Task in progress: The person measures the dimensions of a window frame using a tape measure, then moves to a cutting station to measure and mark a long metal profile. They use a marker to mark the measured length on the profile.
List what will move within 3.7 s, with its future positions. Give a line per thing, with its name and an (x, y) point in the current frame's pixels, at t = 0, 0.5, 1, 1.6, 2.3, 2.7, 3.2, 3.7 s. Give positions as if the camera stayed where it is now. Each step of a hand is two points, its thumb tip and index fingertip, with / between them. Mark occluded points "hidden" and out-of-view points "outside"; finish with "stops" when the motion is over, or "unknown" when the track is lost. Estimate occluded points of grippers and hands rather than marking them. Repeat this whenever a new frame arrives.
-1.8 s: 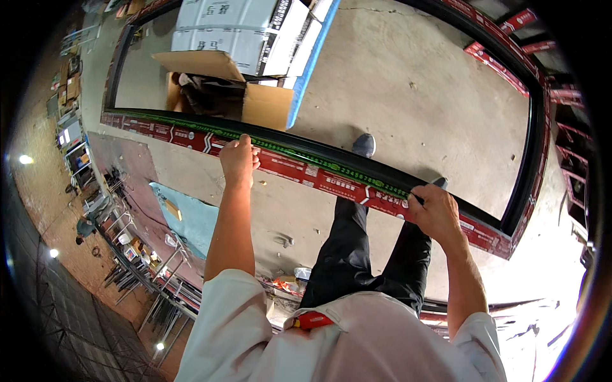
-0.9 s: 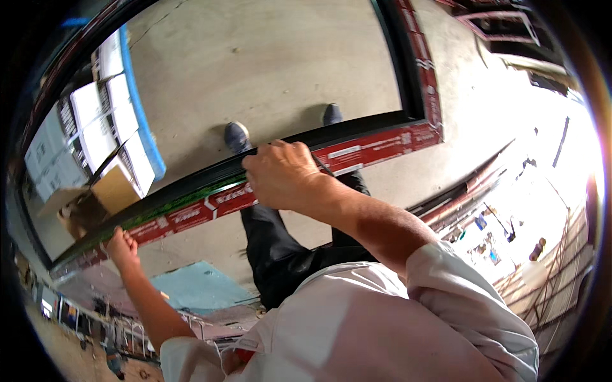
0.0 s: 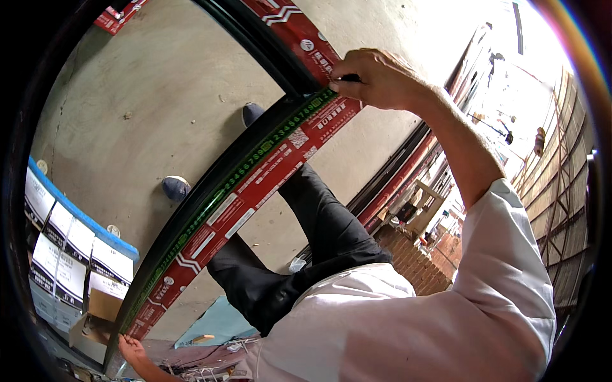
green and black tape measure: (234, 180) (248, 158) (243, 169) stops
right hand: (334, 86)/(338, 81) (325, 86)/(330, 67) stops

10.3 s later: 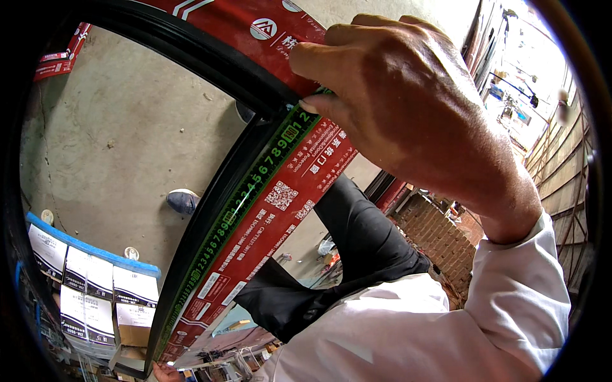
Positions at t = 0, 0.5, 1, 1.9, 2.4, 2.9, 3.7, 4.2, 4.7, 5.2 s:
green and black tape measure: (244, 196) (246, 199) (250, 204) stops
right hand: (311, 110)/(314, 81) (308, 102)/(312, 76) (323, 95)/(331, 62) (331, 94)/(337, 50) (324, 89)/(326, 46) (320, 92)/(329, 51) (323, 88)/(332, 51) (322, 92)/(325, 50) (324, 93)/(325, 48) (323, 94)/(321, 46)

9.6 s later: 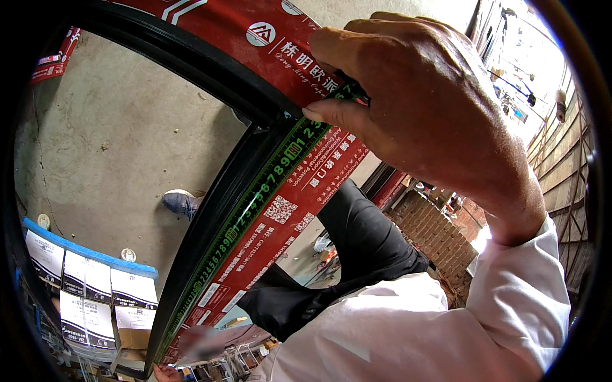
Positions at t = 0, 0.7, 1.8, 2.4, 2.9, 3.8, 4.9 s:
right hand: (325, 111)/(330, 59) (330, 104)/(332, 55) (325, 114)/(331, 66) (319, 125)/(322, 83) (329, 101)/(327, 54) (328, 108)/(325, 57) (338, 112)/(330, 58)

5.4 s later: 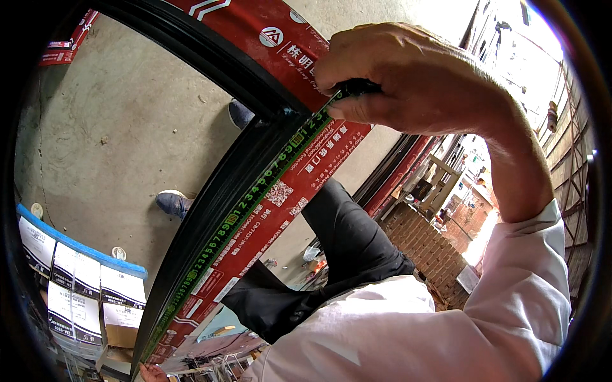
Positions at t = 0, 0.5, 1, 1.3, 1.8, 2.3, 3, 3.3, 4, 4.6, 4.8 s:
green and black tape measure: (249, 199) (216, 241) (188, 347) outside outside outside (525, 238) (531, 168) (529, 95) (535, 62) (534, 52)
black marker pen: hidden hidden (450, 68) (517, 101) (538, 224) (503, 243) hidden hidden hidden hidden hidden
left hand: (138, 360)/(143, 361) (145, 357)/(146, 354) (148, 364)/(151, 362) outside outside unknown
right hand: (336, 112)/(332, 78) (334, 112)/(344, 93) (461, 109)/(475, 105) (515, 133)/(523, 130) (519, 250)/(522, 239) (490, 259)/(489, 252) (455, 224)/(452, 225) (448, 213)/(444, 215) (477, 155)/(472, 159) (508, 99)/(505, 102) (511, 88)/(509, 91)

